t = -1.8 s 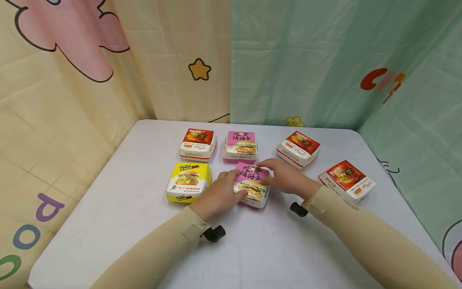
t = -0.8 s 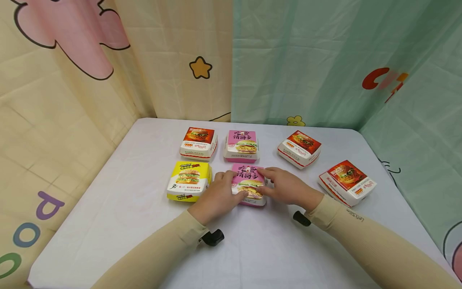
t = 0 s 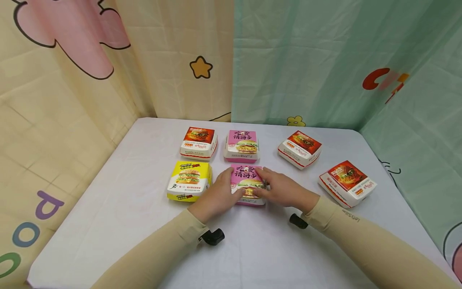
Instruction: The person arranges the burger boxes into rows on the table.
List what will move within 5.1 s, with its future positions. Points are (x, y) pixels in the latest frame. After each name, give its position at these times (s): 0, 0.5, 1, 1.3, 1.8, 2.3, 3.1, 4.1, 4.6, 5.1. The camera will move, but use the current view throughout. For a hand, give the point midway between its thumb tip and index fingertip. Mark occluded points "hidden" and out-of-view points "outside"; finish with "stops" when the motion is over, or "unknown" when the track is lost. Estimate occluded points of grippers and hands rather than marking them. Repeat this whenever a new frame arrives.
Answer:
pink burger box: (248, 184) (248, 184) (247, 184) (247, 184) (245, 183) (245, 183) (244, 185) (244, 185) (255, 190) (255, 190)

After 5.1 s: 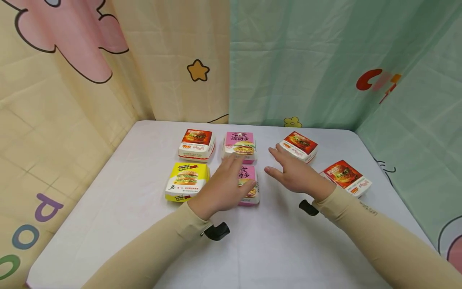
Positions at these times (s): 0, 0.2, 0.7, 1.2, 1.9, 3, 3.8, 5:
left hand: (250, 169) (254, 163) (267, 151) (278, 139) (292, 141) (288, 150) (286, 152) (282, 148)
right hand: (265, 160) (271, 156) (288, 145) (302, 139) (304, 145) (302, 150) (302, 151) (296, 149)

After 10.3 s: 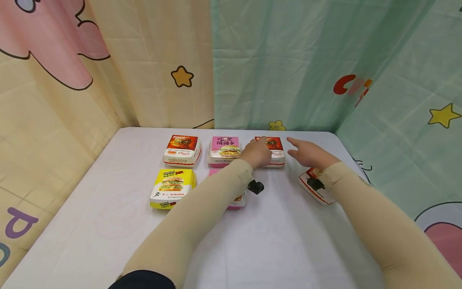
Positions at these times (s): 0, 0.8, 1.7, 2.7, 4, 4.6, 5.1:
red and white burger box: (318, 185) (318, 185) (325, 180) (327, 180) (325, 181) (315, 181) (304, 183)
left hand: (266, 145) (282, 151) (310, 170) (320, 184) (317, 183) (306, 183) (293, 184)
right hand: (286, 146) (302, 151) (326, 168) (329, 174) (326, 176) (316, 177) (304, 179)

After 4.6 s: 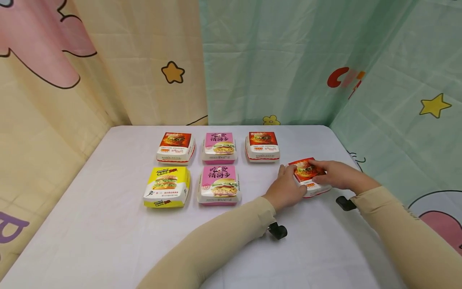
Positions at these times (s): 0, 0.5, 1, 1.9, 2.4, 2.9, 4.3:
red and white burger box: (309, 177) (298, 178) (287, 179) (276, 180) stops
left hand: (300, 177) (288, 179) (277, 179) (265, 176) stops
right hand: (311, 172) (299, 174) (289, 175) (281, 175) stops

